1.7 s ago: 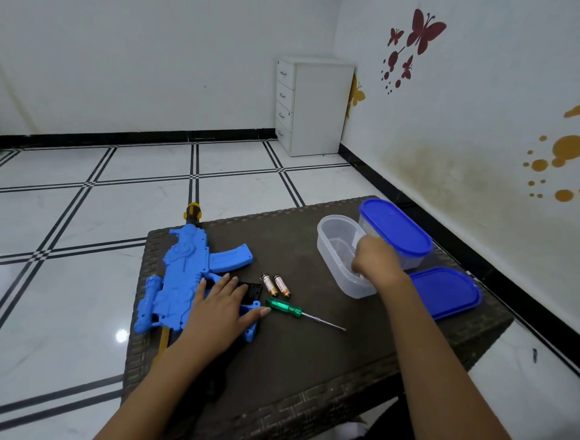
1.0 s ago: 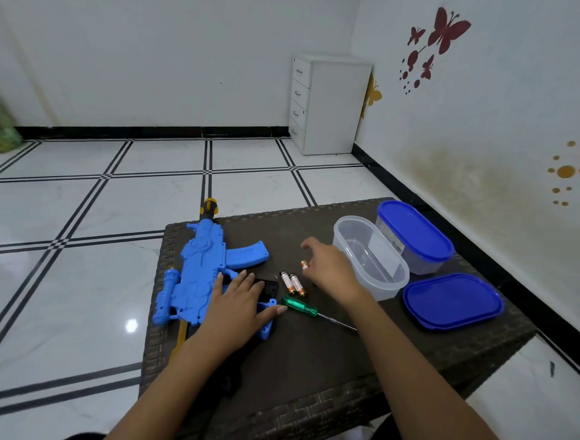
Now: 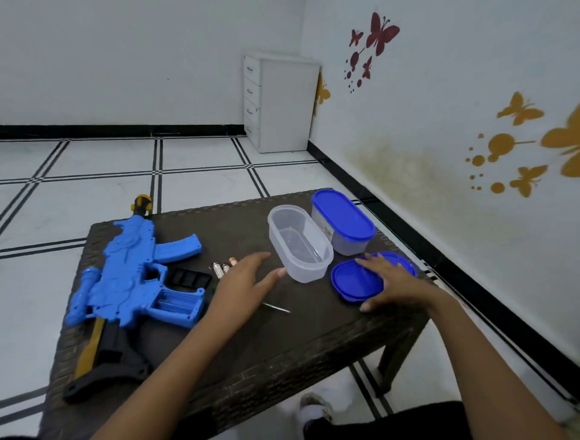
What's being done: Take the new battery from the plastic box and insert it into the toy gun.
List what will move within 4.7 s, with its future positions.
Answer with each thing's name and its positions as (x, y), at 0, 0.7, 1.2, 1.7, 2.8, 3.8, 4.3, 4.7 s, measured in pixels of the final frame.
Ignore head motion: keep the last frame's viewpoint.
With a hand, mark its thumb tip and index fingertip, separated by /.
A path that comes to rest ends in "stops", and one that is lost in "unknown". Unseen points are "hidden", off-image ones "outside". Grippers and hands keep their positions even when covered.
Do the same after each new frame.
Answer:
white and orange AA battery: (217, 270) (217, 270) (217, 270) (217, 270) (217, 270) (217, 270) (219, 269) (217, 258)
blue oval lid: (372, 276) (385, 246) (307, 233) (302, 236) (301, 239) (282, 215) stops
clear oval plastic box: (300, 243) (302, 243) (305, 249) (300, 251) (300, 251) (280, 227) stops
left hand: (284, 269)/(272, 251) (302, 249)/(285, 230) (294, 244)/(287, 232) (297, 249)/(298, 242) (296, 252)/(300, 245) (211, 303)/(201, 274) (196, 324)/(190, 278) (177, 314)/(181, 273)
right hand: (358, 308)/(355, 259) (385, 214)/(382, 221) (317, 206)/(314, 205) (317, 212)/(311, 203) (303, 225)/(288, 208) (274, 238)/(291, 204) (217, 265)/(212, 255) (210, 264)/(206, 240)

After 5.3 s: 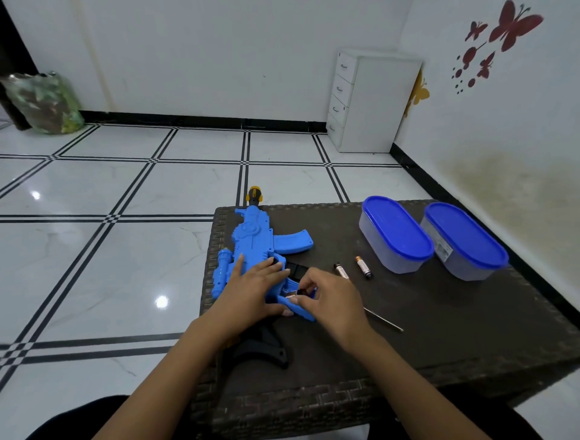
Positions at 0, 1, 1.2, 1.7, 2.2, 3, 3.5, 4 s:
white and orange AA battery: (341, 271) (341, 271) (339, 266) (334, 254) (305, 291) hidden hidden hidden
right hand: (288, 295)/(297, 287) (296, 291)/(286, 287) (329, 264)/(325, 258) (333, 258)/(333, 254) (299, 282)/(297, 266) (280, 282)/(281, 282) (287, 284)/(284, 268) (287, 284)/(285, 253)

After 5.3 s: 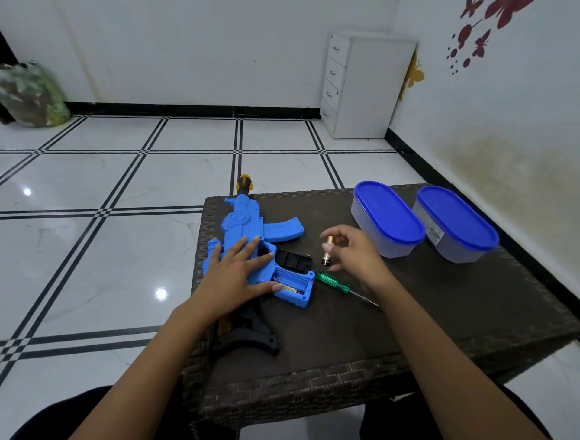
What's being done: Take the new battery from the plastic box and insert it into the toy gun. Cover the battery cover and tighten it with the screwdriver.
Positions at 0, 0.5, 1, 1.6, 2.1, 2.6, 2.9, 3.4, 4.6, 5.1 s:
white and orange AA battery: (328, 250) (301, 272) (295, 279) (290, 281) (291, 281) (291, 281) (291, 281) (291, 281) hidden hidden
black battery cover: (294, 261) (294, 261) (294, 261) (294, 261) (293, 259) (305, 241) (321, 244) (325, 293) (308, 289) (303, 288)
left hand: (282, 287)/(276, 248) (282, 288)/(276, 248) (282, 288)/(276, 248) (284, 288)/(276, 248) (284, 294)/(276, 246) (283, 293)/(275, 246) (283, 292)/(275, 246) (286, 293)/(276, 248) (294, 274)/(281, 248) (291, 274)/(282, 247)
right hand: (325, 244)/(319, 232) (291, 276)/(300, 267) (304, 274)/(303, 268) (295, 285)/(302, 275) (297, 270)/(293, 250) (312, 248)/(304, 239) (328, 251)/(319, 237) (324, 289)/(320, 291) (304, 280)/(316, 286) (300, 278)/(314, 277)

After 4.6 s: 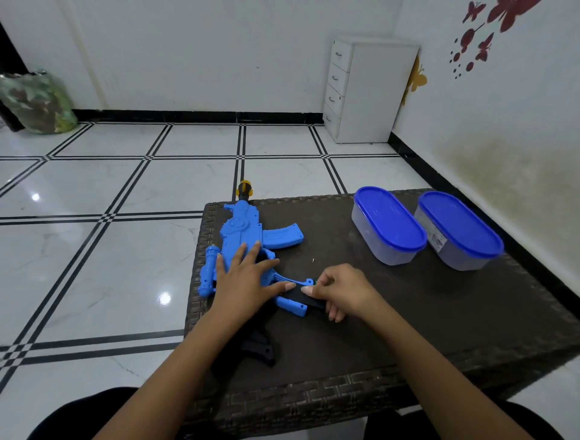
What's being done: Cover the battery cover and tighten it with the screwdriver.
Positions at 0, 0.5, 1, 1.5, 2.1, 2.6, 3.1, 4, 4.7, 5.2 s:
black battery cover: (304, 298) (300, 296) (291, 293) stops
green-handled screwdriver: (345, 301) (345, 301) (345, 301) (345, 301) (345, 301) hidden hidden hidden (340, 298) (321, 252)
tiny silver screw: (313, 260) (313, 260) (313, 260) (313, 260) (311, 260) (305, 287) (304, 291) (307, 292) (308, 293) hidden
left hand: (292, 282)/(280, 254) (289, 281)/(280, 253) (279, 276)/(277, 253) (290, 305)/(285, 258) (288, 309)/(289, 263) (288, 309)/(290, 260) (293, 308)/(289, 262) (289, 305)/(287, 261) (290, 307)/(288, 262) (298, 308)/(296, 265)
right hand: (302, 288)/(314, 294) (298, 285)/(312, 285) (289, 282)/(306, 279) (323, 248)/(326, 248) (310, 255)/(315, 258) (302, 289)/(307, 286) (300, 289)/(301, 290) (305, 288)/(305, 290) (318, 293)/(313, 267) (330, 227)/(328, 203)

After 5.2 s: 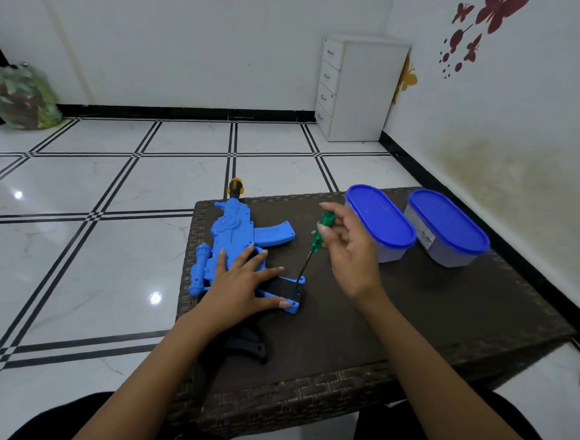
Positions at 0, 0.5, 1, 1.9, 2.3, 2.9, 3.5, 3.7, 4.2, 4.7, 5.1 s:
green-handled screwdriver: (313, 250) (310, 257) (310, 260) (308, 261) (307, 261) (307, 261) (304, 264) (305, 263) (306, 264) (308, 265) (311, 265)
right hand: (321, 225)/(319, 201) (314, 231)/(310, 204) (296, 236)/(321, 221) (313, 229)/(305, 203) (311, 227)/(304, 209) (306, 228)/(303, 205) (298, 231)/(295, 214) (306, 230)/(301, 215) (312, 228)/(303, 215) (304, 231)/(307, 218) (308, 233)/(309, 214)

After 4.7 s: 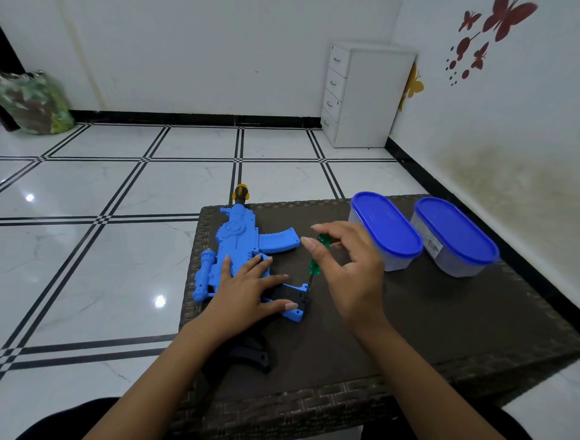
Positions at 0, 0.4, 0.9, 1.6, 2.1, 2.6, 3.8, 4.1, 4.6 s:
right hand: (310, 238)/(312, 226) (314, 240)/(314, 222) (307, 243)/(309, 219) (313, 240)/(306, 217) (315, 238)/(307, 219) (315, 240)/(307, 221) (311, 246)/(294, 222) (308, 248)/(303, 224) (307, 247)/(298, 218)

